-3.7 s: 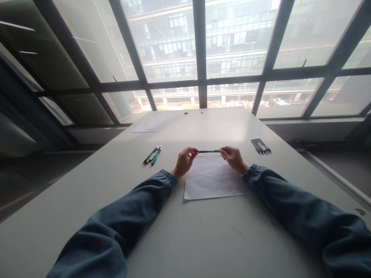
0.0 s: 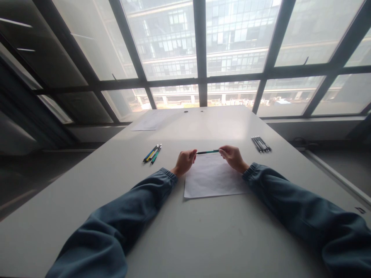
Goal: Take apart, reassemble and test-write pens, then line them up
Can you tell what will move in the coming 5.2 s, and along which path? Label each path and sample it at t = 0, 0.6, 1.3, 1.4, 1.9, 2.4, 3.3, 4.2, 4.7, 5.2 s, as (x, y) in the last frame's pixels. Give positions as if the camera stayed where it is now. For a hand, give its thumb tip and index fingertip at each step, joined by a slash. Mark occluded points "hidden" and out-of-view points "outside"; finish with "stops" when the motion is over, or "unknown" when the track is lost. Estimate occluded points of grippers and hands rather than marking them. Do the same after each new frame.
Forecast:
teal pen barrel with black grip: (209, 152) (209, 151) (210, 149) (210, 149) (212, 149) (215, 146) (215, 146) (211, 151) (213, 149) (222, 140)
small metal pen tip cone: hidden hidden hidden hidden (194, 150) (197, 155) (198, 159) stops
left hand: (197, 150)/(194, 162) (193, 149)/(198, 154) (198, 151)/(197, 151) (197, 150)/(197, 152) (193, 147)/(194, 154) (197, 156)/(200, 155) (199, 160)/(200, 160) (201, 155)/(202, 149) (198, 153)/(201, 152) (194, 149)/(195, 150)
right hand: (219, 150)/(219, 153) (219, 150)/(219, 152) (220, 149)/(220, 151) (220, 149)/(220, 151) (221, 148)/(221, 150) (224, 146)/(223, 147) (224, 146)/(223, 147) (220, 149)/(219, 151) (222, 147)/(221, 148) (233, 142)/(231, 141)

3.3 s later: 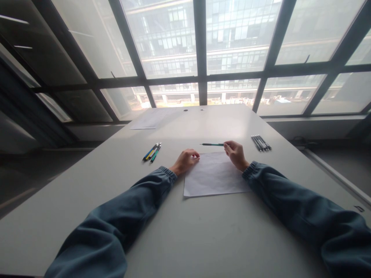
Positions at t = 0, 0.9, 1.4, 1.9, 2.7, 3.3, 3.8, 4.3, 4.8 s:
teal pen barrel with black grip: (214, 144) (211, 150) (212, 148) (222, 139) (210, 159) (206, 165) stops
thin pen ink refill: hidden hidden (200, 150) (198, 146) (198, 145) (201, 148) (207, 153) (208, 153) (213, 147)
left hand: (199, 158)/(199, 159) (201, 154)/(201, 147) (198, 151)/(200, 150) (193, 148)/(195, 149) (194, 149)/(195, 150) (196, 150)/(197, 152) (201, 154)/(203, 155) (202, 154)/(203, 154) (195, 149)/(196, 149)
right hand: (224, 144)/(223, 146) (220, 148)/(219, 149) (222, 146)/(221, 147) (233, 140)/(231, 139) (218, 152)/(216, 151) (216, 159)/(216, 161) (215, 156)/(211, 151) (216, 153)/(215, 156) (221, 148)/(220, 151)

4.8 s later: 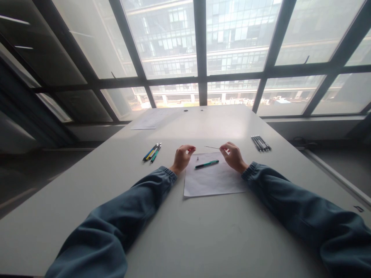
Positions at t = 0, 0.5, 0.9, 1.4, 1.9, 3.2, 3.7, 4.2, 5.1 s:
thin pen ink refill: (213, 148) (212, 154) (212, 156) (212, 156) (212, 155) (211, 151) stops
left hand: (195, 149)/(196, 149) (195, 154)/(197, 154) (194, 156)/(197, 155) (195, 155)/(197, 155) (195, 154)/(197, 153) (197, 151)/(198, 151) (198, 151)/(199, 154) (199, 151)/(199, 152) (202, 154)/(201, 155)
right hand: (221, 148)/(220, 152) (220, 154)/(219, 156) (220, 156)/(219, 158) (220, 157)/(218, 158) (220, 154)/(219, 156) stops

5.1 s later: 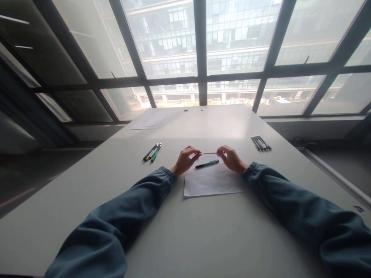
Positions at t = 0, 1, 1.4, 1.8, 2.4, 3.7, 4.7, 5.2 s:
left hand: (202, 154)/(201, 155) (206, 159)/(206, 158) (205, 160)/(206, 158) (204, 161)/(205, 148) (198, 158)/(199, 159) (200, 153)/(200, 152) (202, 155)/(203, 154) (203, 157)/(204, 156)
right hand: (218, 152)/(218, 156) (214, 159)/(214, 162) (214, 159)/(213, 162) (215, 156)/(215, 160) (217, 152)/(216, 156) (216, 154)/(216, 157) stops

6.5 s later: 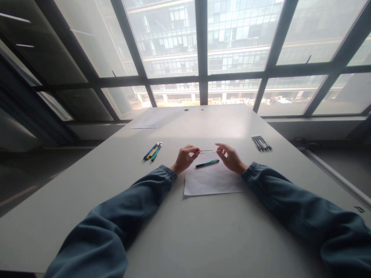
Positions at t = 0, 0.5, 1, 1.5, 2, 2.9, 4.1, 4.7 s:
teal pen barrel with black grip: (208, 164) (208, 164) (208, 163) (219, 144) (219, 145) (214, 150) stops
thin pen ink refill: (205, 151) (202, 147) (201, 147) (196, 142) (198, 143) (200, 151) hidden hidden
left hand: (200, 151)/(201, 153) (197, 149)/(197, 151) (197, 148)/(197, 151) (192, 144)/(193, 146) (193, 146)/(194, 147) (200, 151)/(200, 153) (199, 149)/(201, 146) (199, 150)/(199, 150)
right hand: (218, 151)/(215, 146) (217, 153)/(216, 156) (213, 162)/(213, 162) (223, 147)/(222, 146) (224, 147)/(223, 147) (218, 151)/(218, 151) stops

